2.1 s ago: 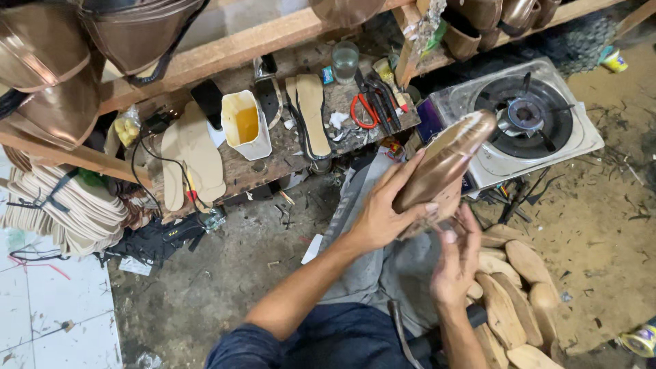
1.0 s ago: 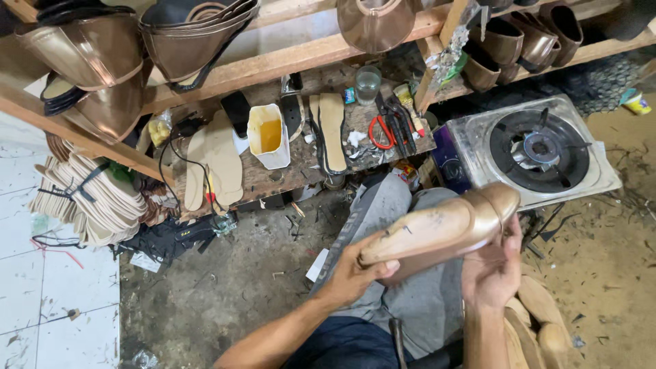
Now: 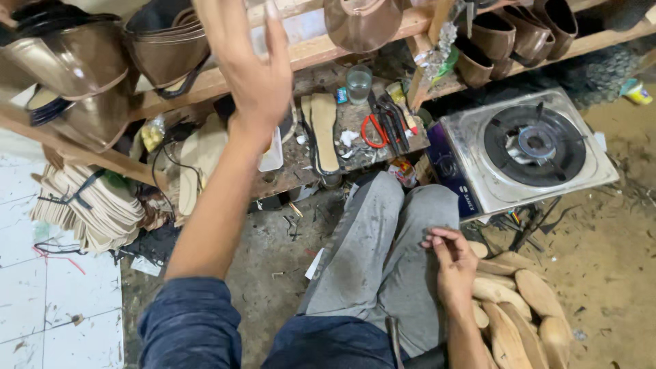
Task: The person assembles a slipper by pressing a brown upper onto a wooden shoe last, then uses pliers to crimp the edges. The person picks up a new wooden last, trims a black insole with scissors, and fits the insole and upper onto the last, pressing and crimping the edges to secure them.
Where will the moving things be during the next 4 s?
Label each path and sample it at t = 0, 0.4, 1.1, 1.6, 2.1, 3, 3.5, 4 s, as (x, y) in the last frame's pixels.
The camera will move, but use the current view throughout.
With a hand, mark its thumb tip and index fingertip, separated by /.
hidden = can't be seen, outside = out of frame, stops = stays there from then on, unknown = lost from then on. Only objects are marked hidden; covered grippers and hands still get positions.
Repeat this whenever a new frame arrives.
black and beige insole: (324, 131) (324, 131) (311, 129) (339, 143) (420, 201) (417, 214) (415, 175) hidden
wooden shoe last: hidden hidden (507, 342) (507, 342) (506, 333) (547, 303) (427, 233) (400, 181)
left hand: (290, 54)/(289, 24) (386, 227)/(381, 193) (321, 135)/(301, 106) (332, 151)/(340, 131) (398, 182)/(428, 196) (393, 192)/(429, 199) (404, 211)/(402, 193) (376, 147)/(422, 157)
right hand: (440, 239)/(437, 233) (503, 291)/(500, 284) (452, 321)/(449, 316) (454, 321)/(459, 317) (495, 332)/(532, 323) (549, 336)/(524, 301) (421, 256)/(443, 233) (415, 255)/(430, 222)

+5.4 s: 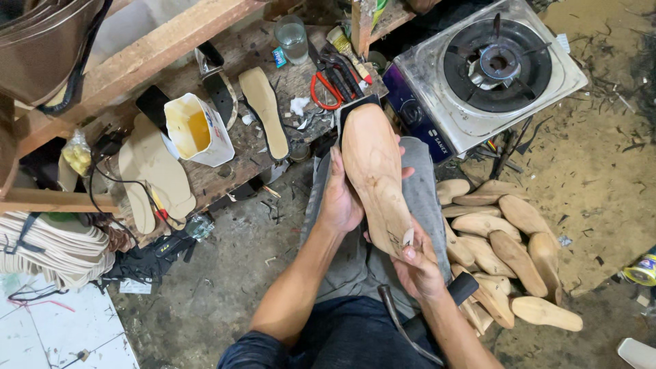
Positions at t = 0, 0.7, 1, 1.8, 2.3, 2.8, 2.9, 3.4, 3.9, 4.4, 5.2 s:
black and beige insole: (351, 110) (393, 167) (392, 168) (380, 177) (365, 172) (375, 172) (377, 171) (393, 170) stops
wooden shoe last: (377, 179) (413, 187) (401, 183) (387, 195) (381, 190) (385, 192) (385, 191) (398, 187) (400, 197) stops
black-handled cobbler's hammer: (420, 322) (420, 322) (420, 322) (420, 322) (420, 322) (420, 322) (420, 322) (420, 322) (435, 295) (444, 204) (428, 200)
left hand: (332, 156)/(384, 128) (403, 196)/(416, 170) (391, 153)/(400, 141) (377, 184)/(375, 175) (373, 182)/(369, 175) (375, 180)/(373, 171) (376, 179)/(375, 171) (389, 177)/(388, 170) (389, 179)/(388, 170) (390, 179)/(389, 170) (399, 180)/(381, 147)
right hand: (406, 252)/(388, 210) (427, 208)/(421, 177) (406, 211)/(385, 176) (314, 91)/(307, 88) (290, 88)/(289, 86) (347, 107)/(341, 99) (377, 130)/(375, 122) (401, 195)/(408, 176) (446, 315)/(440, 281) (426, 220)/(445, 194) (414, 219)/(425, 200)

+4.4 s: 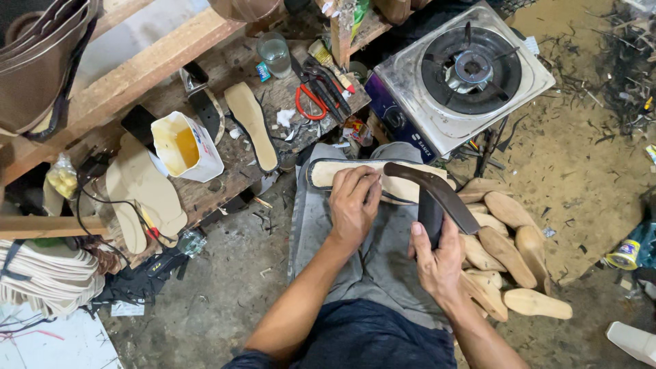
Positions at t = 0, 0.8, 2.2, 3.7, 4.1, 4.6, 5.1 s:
black and beige insole: (385, 182) (382, 179) hidden (294, 117) (291, 128) (287, 142) (284, 153)
wooden shoe last: (390, 200) (390, 197) (344, 139) (323, 182) (295, 149) (302, 199) (309, 211)
black-handled cobbler's hammer: (430, 205) (415, 202) (419, 313) stops
black pliers: (327, 88) (327, 88) (327, 88) (327, 88) (322, 84) (308, 114) (278, 114)
left hand: (377, 184)/(376, 175) (386, 184)/(367, 153) (327, 136)/(361, 127) (306, 148)/(301, 136) (265, 100)/(272, 104) (278, 149)/(284, 150) (289, 167)/(290, 164)
right hand: (414, 222)/(431, 195) (404, 221)/(413, 202) (389, 223)/(379, 222) (354, 243)/(355, 208) (332, 116)/(332, 90) (332, 137)/(327, 116) (320, 103)/(323, 83)

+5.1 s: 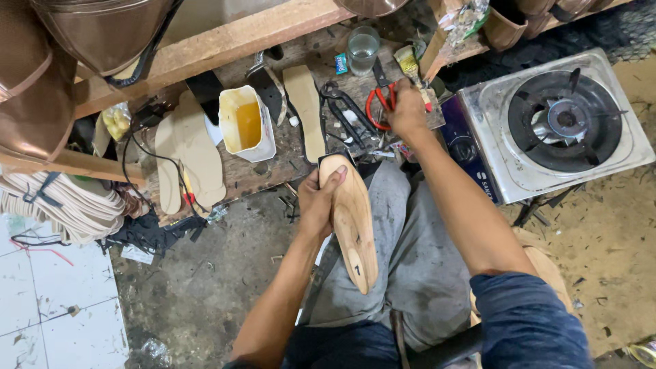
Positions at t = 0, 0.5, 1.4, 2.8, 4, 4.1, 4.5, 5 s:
black and beige insole: (340, 155) (352, 157) (412, 210) (401, 251) hidden hidden (306, 141) (351, 133)
wooden shoe last: (350, 220) (360, 233) (385, 286) (353, 297) (452, 284) (438, 258) (317, 181) (328, 160)
red-handled scissors: (383, 97) (445, 136) (453, 309) (480, 327) (611, 282) (563, 272) (435, 294) (437, 289)
left hand: (342, 171)/(343, 167) (357, 179)/(357, 171) (410, 247)/(413, 232) (405, 296)/(412, 269) (413, 334)/(428, 289) (418, 322)/(427, 277) (389, 235)/(370, 198) (384, 244)/(364, 193)
right hand: (386, 110)/(395, 90) (423, 151)/(436, 150) (431, 282)/(448, 280) (454, 312)/(475, 299) (517, 284)/(536, 259) (499, 271)/(510, 254) (404, 284)/(410, 248) (414, 273)/(427, 281)

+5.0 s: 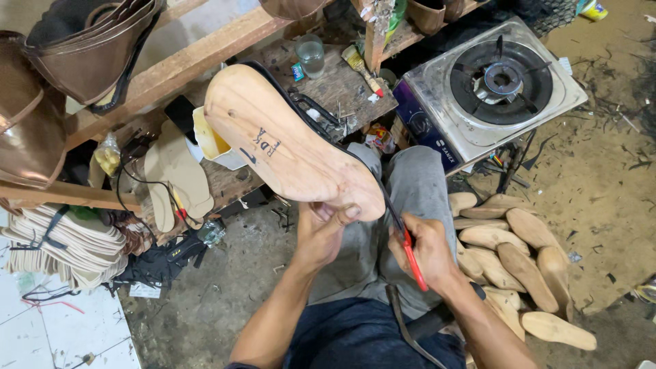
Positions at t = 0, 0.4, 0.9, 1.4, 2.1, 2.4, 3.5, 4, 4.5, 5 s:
wooden shoe last: (292, 147) (289, 144) (312, 178) (322, 165) (376, 183) (387, 175) (384, 169) stops
red-handled scissors: (404, 236) (397, 225) (393, 114) (337, 88) (345, 87) stops
clear drinking glass: (311, 55) (311, 55) (311, 55) (311, 55) (311, 55) (311, 55) (315, 73) (417, 209) (435, 255) (456, 305)
left hand: (354, 210)/(330, 171) (353, 208)/(334, 170) (351, 223)/(340, 199) (362, 220)/(353, 198) (401, 224)/(404, 209) (342, 197)/(321, 169) (335, 85)/(310, 58) (415, 264)/(414, 160) (445, 339)/(476, 315) (411, 352)/(410, 262)
right hand: (391, 235)/(404, 240) (386, 231)/(404, 230) (394, 137)/(408, 125) (347, 98)/(349, 81) (431, 195)/(434, 198) (442, 170)/(442, 174) (455, 205)/(463, 196) (447, 203)/(457, 195) (448, 200)/(454, 193) (444, 199)/(452, 192)

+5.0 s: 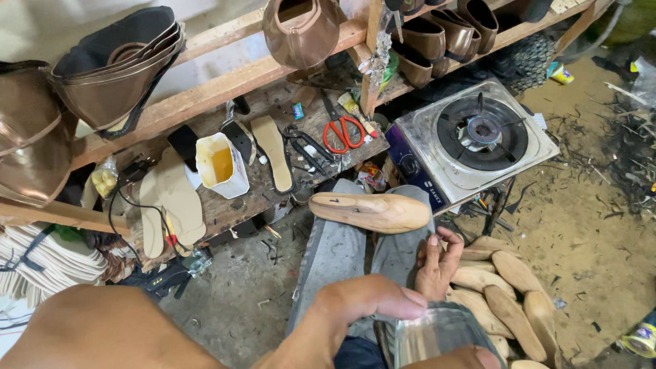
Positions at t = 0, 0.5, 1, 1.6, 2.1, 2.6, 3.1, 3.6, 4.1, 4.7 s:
clear drinking glass: (441, 338) (428, 328) (299, 123) (315, 102) stops
nested bronze slipper uppers: (301, 30) (301, 30) (301, 30) (301, 30) (302, 27) (346, 49) (407, 194) (424, 222) (449, 224) (444, 194)
left hand: outside/(398, 296) (411, 344)/(440, 283) (319, 140)/(296, 111) (333, 108)/(303, 81) (315, 72)/(290, 38) (309, 151)/(306, 150) (328, 244)/(339, 240) (335, 257)/(362, 242) (370, 260)/(370, 255) (372, 248)/(371, 246)
right hand: (432, 238)/(439, 231) (435, 237)/(444, 231) (432, 242)/(440, 235) (432, 245)/(440, 237) (429, 239)/(436, 233) (436, 235)/(442, 227) (492, 204)/(465, 183) (508, 233)/(455, 200) (442, 283)/(424, 237) (449, 251)/(435, 232)

